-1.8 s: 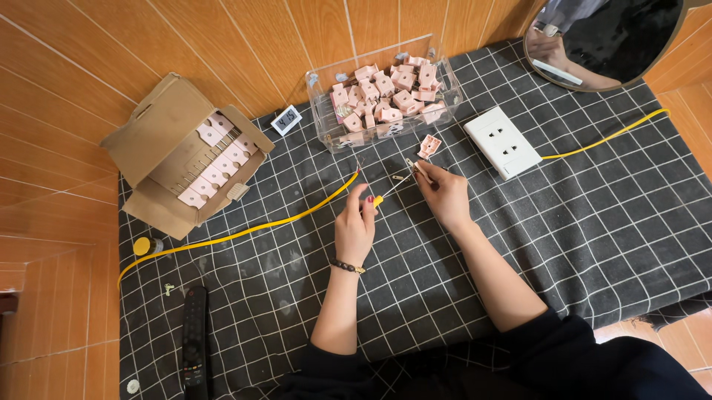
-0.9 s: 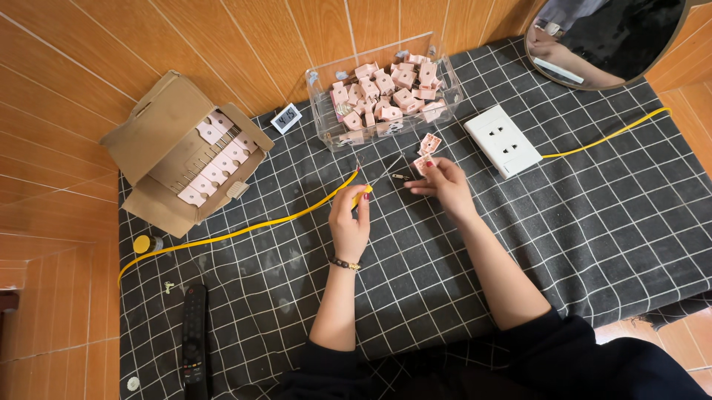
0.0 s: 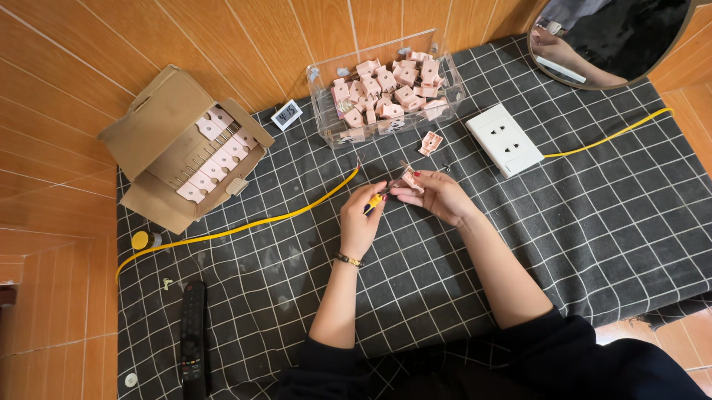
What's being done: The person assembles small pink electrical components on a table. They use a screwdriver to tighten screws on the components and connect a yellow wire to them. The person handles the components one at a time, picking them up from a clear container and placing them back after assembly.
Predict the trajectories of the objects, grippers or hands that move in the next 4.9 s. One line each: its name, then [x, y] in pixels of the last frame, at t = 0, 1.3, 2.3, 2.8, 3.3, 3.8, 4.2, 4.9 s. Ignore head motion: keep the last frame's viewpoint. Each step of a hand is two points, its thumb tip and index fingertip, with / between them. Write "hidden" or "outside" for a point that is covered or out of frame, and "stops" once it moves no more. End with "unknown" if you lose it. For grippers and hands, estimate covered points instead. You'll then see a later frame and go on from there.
pink plug body with prongs: [411, 180] [400, 195] [424, 166] stops
left hand: [384, 194]/[386, 175] [379, 195]/[385, 181] [377, 193]/[375, 191] [377, 191]/[371, 177] [382, 192]/[377, 186] [382, 195]/[377, 189] [372, 190]/[374, 194] [378, 192]/[377, 182]
right hand: [410, 172]/[397, 176] [392, 199]/[391, 190] [411, 168]/[417, 160] [411, 172]/[417, 162] [412, 169]/[417, 162] [416, 162]/[422, 158] [412, 166]/[419, 158] [411, 168]/[417, 159]

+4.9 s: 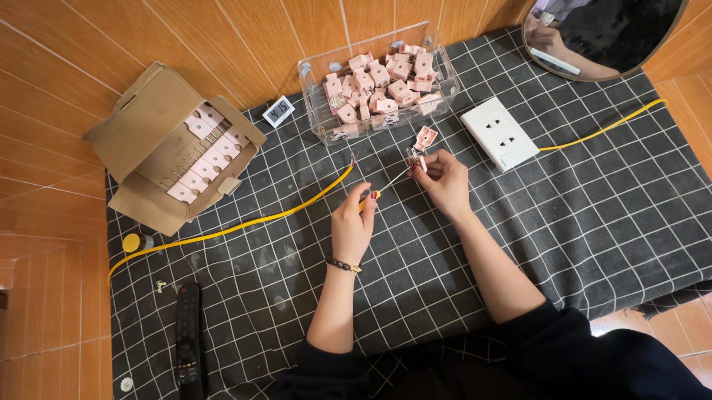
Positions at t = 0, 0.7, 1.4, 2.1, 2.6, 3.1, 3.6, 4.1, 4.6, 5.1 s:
yellow and blue screwdriver: [376, 194] [382, 196] [366, 192] [346, 209] stops
pink plug body with prongs: [419, 162] [416, 165] [424, 150] [419, 162] [421, 167] [418, 172] [405, 186] [406, 181] [407, 179] [398, 184]
pink plug cover: [425, 138] [425, 138] [429, 137] [400, 169] [382, 190] [381, 194] [389, 193] stops
left hand: [374, 189]/[372, 179] [374, 191]/[371, 174] [367, 186]/[364, 178] [400, 211]/[397, 188] [396, 204]/[389, 186] [396, 199]/[385, 191] [396, 202]/[383, 180] [400, 201]/[387, 176] [400, 202]/[384, 184] [398, 202]/[384, 187]
right hand: [407, 164]/[413, 155] [405, 169]/[411, 160] [420, 157]/[425, 144] [414, 159]/[410, 154] [415, 152]/[404, 156] [407, 155]/[399, 164] [399, 170]/[388, 182] [398, 168]/[391, 179] [399, 166]/[392, 174] [402, 165]/[385, 180]

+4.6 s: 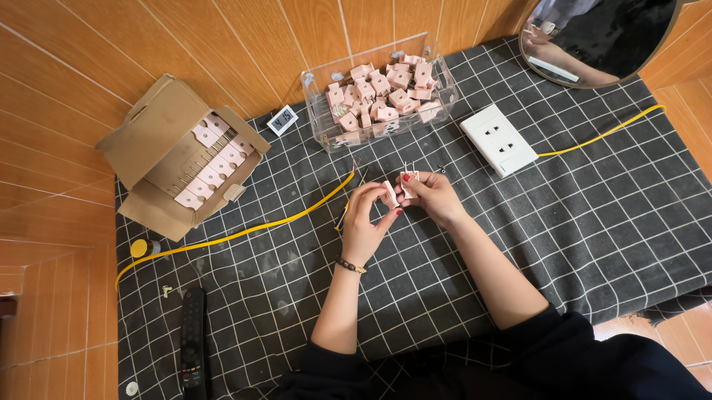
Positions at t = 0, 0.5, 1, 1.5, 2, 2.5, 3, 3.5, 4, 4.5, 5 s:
pink plug body with prongs: [408, 184] [399, 189] [396, 195] [394, 192] [385, 203] [385, 207] [387, 207] [390, 204] [392, 204] [389, 202] [383, 198]
small metal screw: [441, 169] [441, 169] [441, 169] [441, 169] [441, 169] [443, 169] [437, 174] [431, 179] [425, 184] [407, 190] [386, 197]
left hand: [401, 207]/[385, 190] [399, 206]/[385, 192] [400, 207]/[395, 194] [399, 207]/[398, 192] [385, 192]/[382, 190] [386, 188]/[381, 189] [388, 189]/[383, 192] [386, 191]/[382, 192] [388, 192]/[384, 192] [383, 191]/[381, 192] [376, 188]/[377, 188]
right hand: [400, 172]/[393, 180] [403, 170]/[386, 185] [398, 178]/[388, 195] [386, 205]/[378, 193] [377, 217]/[373, 185] [438, 168]/[440, 158] [416, 181]/[415, 173] [418, 181]/[420, 178] [413, 186]/[415, 180] [410, 178]/[408, 175] [386, 200]/[385, 196]

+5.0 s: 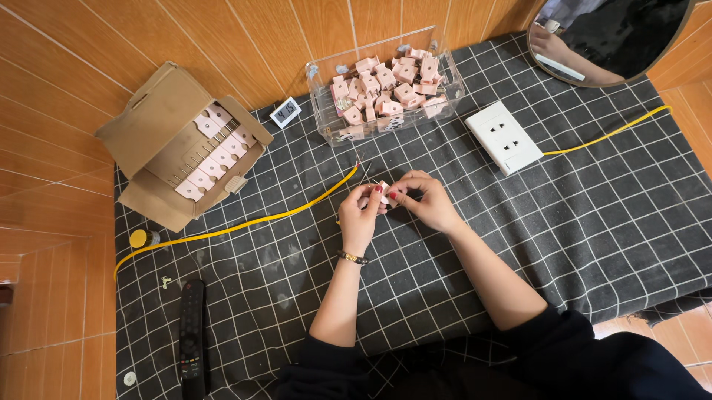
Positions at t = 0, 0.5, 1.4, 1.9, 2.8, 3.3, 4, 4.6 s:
yellow and blue screwdriver: [339, 217] [339, 217] [339, 217] [339, 217] [339, 217] [347, 199] [358, 178] [364, 181]
pink plug body with prongs: [386, 194] [387, 195] [389, 197] [396, 203] [386, 200] [407, 170] [422, 157] [418, 159]
pink plug cover: [386, 193] [387, 194] [389, 196] [396, 201] [386, 198] [407, 170] [422, 157] [418, 159]
left hand: [379, 184]/[380, 184] [378, 182]/[379, 182] [379, 184]/[381, 183] [388, 189]/[390, 186] [381, 186]/[382, 184] [357, 204]/[355, 185] [372, 194]/[369, 182] [381, 196]/[376, 187]
right hand: [389, 196]/[388, 193] [407, 184]/[406, 171] [425, 175]/[426, 175] [395, 189]/[392, 198] [381, 209]/[379, 197] [399, 174]/[400, 167] [411, 159]/[415, 153] [405, 165]/[412, 155]

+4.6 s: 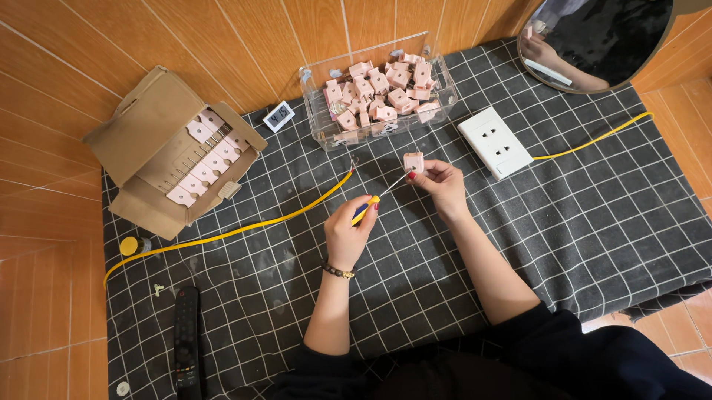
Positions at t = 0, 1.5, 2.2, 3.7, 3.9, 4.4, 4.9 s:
left hand: [378, 201]/[373, 192] [368, 194]/[367, 176] [371, 195]/[379, 180] [376, 195]/[379, 187] [356, 188]/[375, 187] [377, 199]/[378, 188] [388, 203]/[391, 190]
right hand: [402, 169]/[408, 159] [404, 171]/[419, 162] [403, 171]/[417, 161] [405, 170]/[417, 161] [409, 169]/[419, 161] [409, 171]/[421, 159] [411, 178]/[421, 167]

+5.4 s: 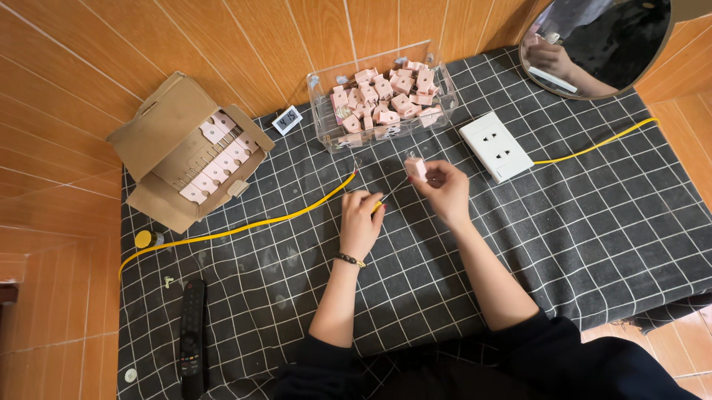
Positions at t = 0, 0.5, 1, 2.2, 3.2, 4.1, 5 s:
pink plug body with prongs: [416, 169] [308, 192] [198, 152] [206, 141] stops
pink plug cover: [414, 169] [308, 191] [198, 151] [206, 141] stops
pink two-pin plug: hidden hidden hidden hidden [409, 178] [416, 173] [419, 165]
left hand: [387, 201]/[385, 188] [304, 189]/[304, 183] [200, 133]/[192, 127] [359, 98]/[356, 98] [386, 205]/[381, 172] [373, 204]/[373, 191] [376, 204]/[376, 193]
right hand: [404, 176]/[416, 164] [377, 218]/[376, 188] [380, 209]/[377, 199] [389, 197]/[386, 193] [413, 175]/[402, 169] [411, 183]/[408, 175] [430, 164]/[409, 157]

